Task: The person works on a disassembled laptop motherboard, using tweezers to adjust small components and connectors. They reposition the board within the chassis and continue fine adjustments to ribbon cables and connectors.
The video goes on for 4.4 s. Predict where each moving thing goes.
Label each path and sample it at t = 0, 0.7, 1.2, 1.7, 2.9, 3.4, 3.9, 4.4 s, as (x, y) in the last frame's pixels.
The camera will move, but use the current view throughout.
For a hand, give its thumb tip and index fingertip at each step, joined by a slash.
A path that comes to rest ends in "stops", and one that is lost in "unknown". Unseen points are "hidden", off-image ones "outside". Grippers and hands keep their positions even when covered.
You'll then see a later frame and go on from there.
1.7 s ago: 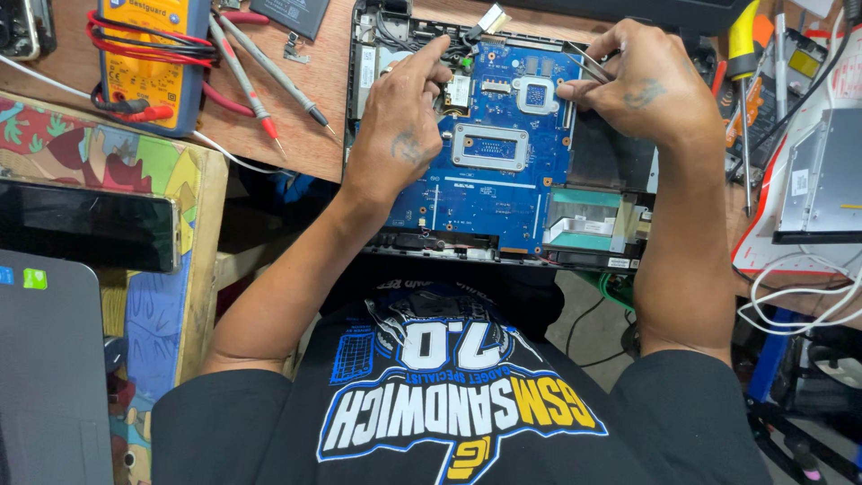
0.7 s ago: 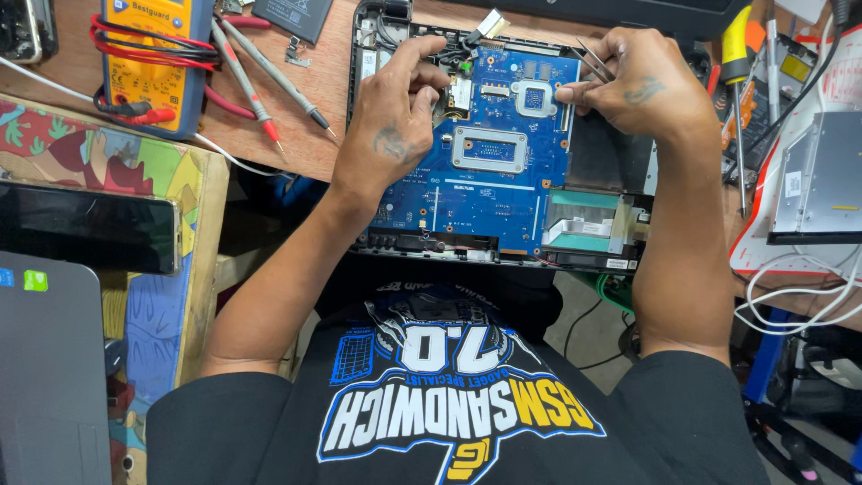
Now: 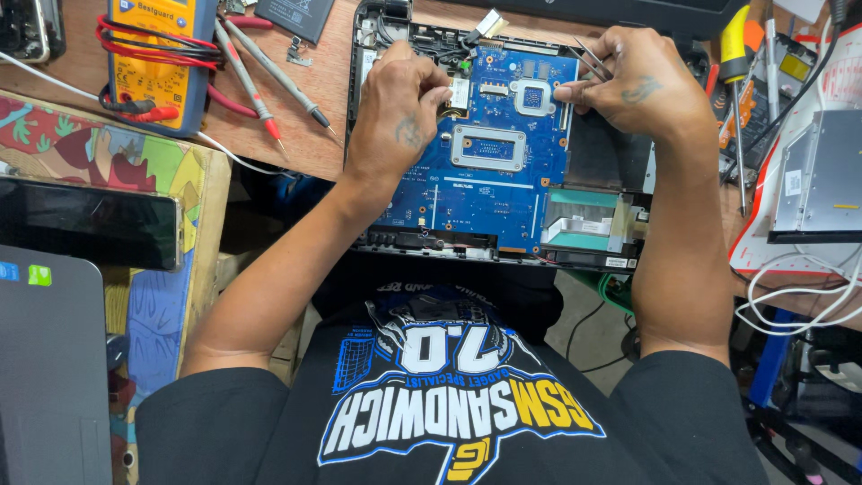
left hand: (448, 87)/(446, 87) (442, 103)/(448, 93) (442, 101)/(444, 93) (453, 98)/(452, 69) (454, 104)/(452, 71) (456, 108)/(441, 66) (452, 99)/(445, 83) (457, 95)/(446, 96)

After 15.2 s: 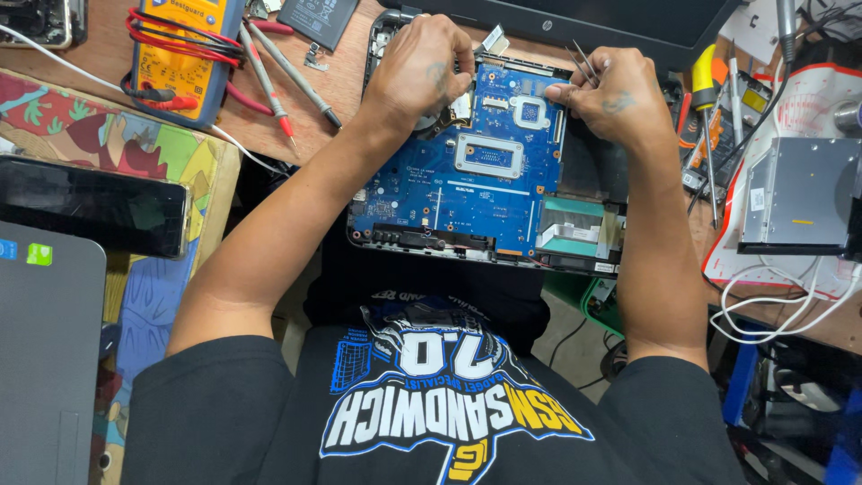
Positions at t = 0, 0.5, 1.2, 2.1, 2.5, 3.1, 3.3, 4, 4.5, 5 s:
right hand: (551, 93)/(579, 91) (551, 93)/(580, 91) (552, 95)/(578, 91) (552, 94)/(580, 90) (553, 94)/(580, 90) (554, 93)/(580, 86) (553, 96)/(580, 87) (690, 203)/(683, 188) (688, 299)/(670, 274) (728, 204)/(696, 174)

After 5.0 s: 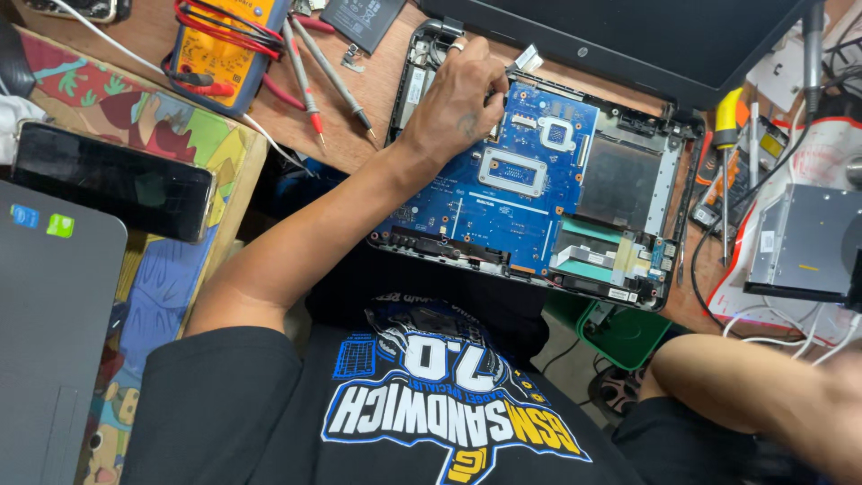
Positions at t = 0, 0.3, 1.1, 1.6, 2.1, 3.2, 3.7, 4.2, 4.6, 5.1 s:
metal tweezers: hidden (606, 122) (527, 91) (525, 102) (525, 104) (592, 112) (594, 119) (585, 120) (593, 116) (595, 114)
right hand: (756, 252)/(727, 219) (584, 105)/(579, 102) (539, 110)/(534, 101) (542, 117)/(538, 110) (537, 113)/(540, 117) (582, 118)/(584, 110) (591, 129)/(600, 128) (587, 133)/(594, 131) (595, 129)/(603, 131) (586, 130)/(598, 133)

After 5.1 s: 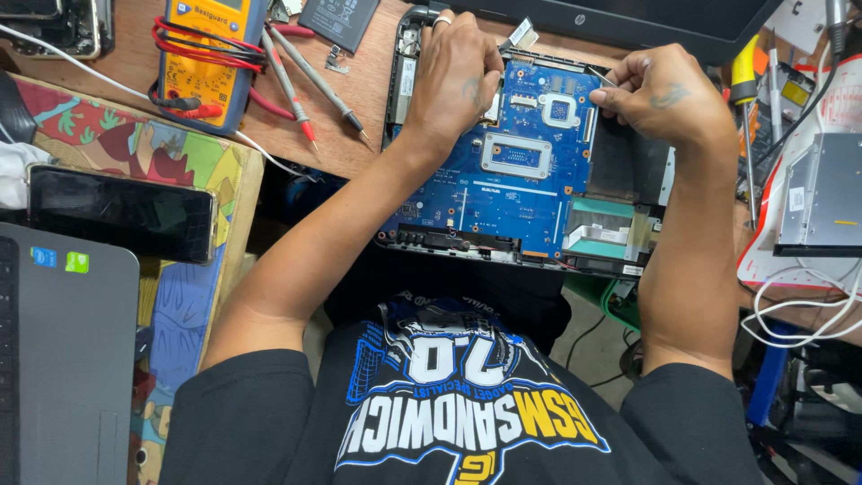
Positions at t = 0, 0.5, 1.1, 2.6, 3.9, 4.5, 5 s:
metal tweezers: (603, 78) (604, 76) (629, 71) stops

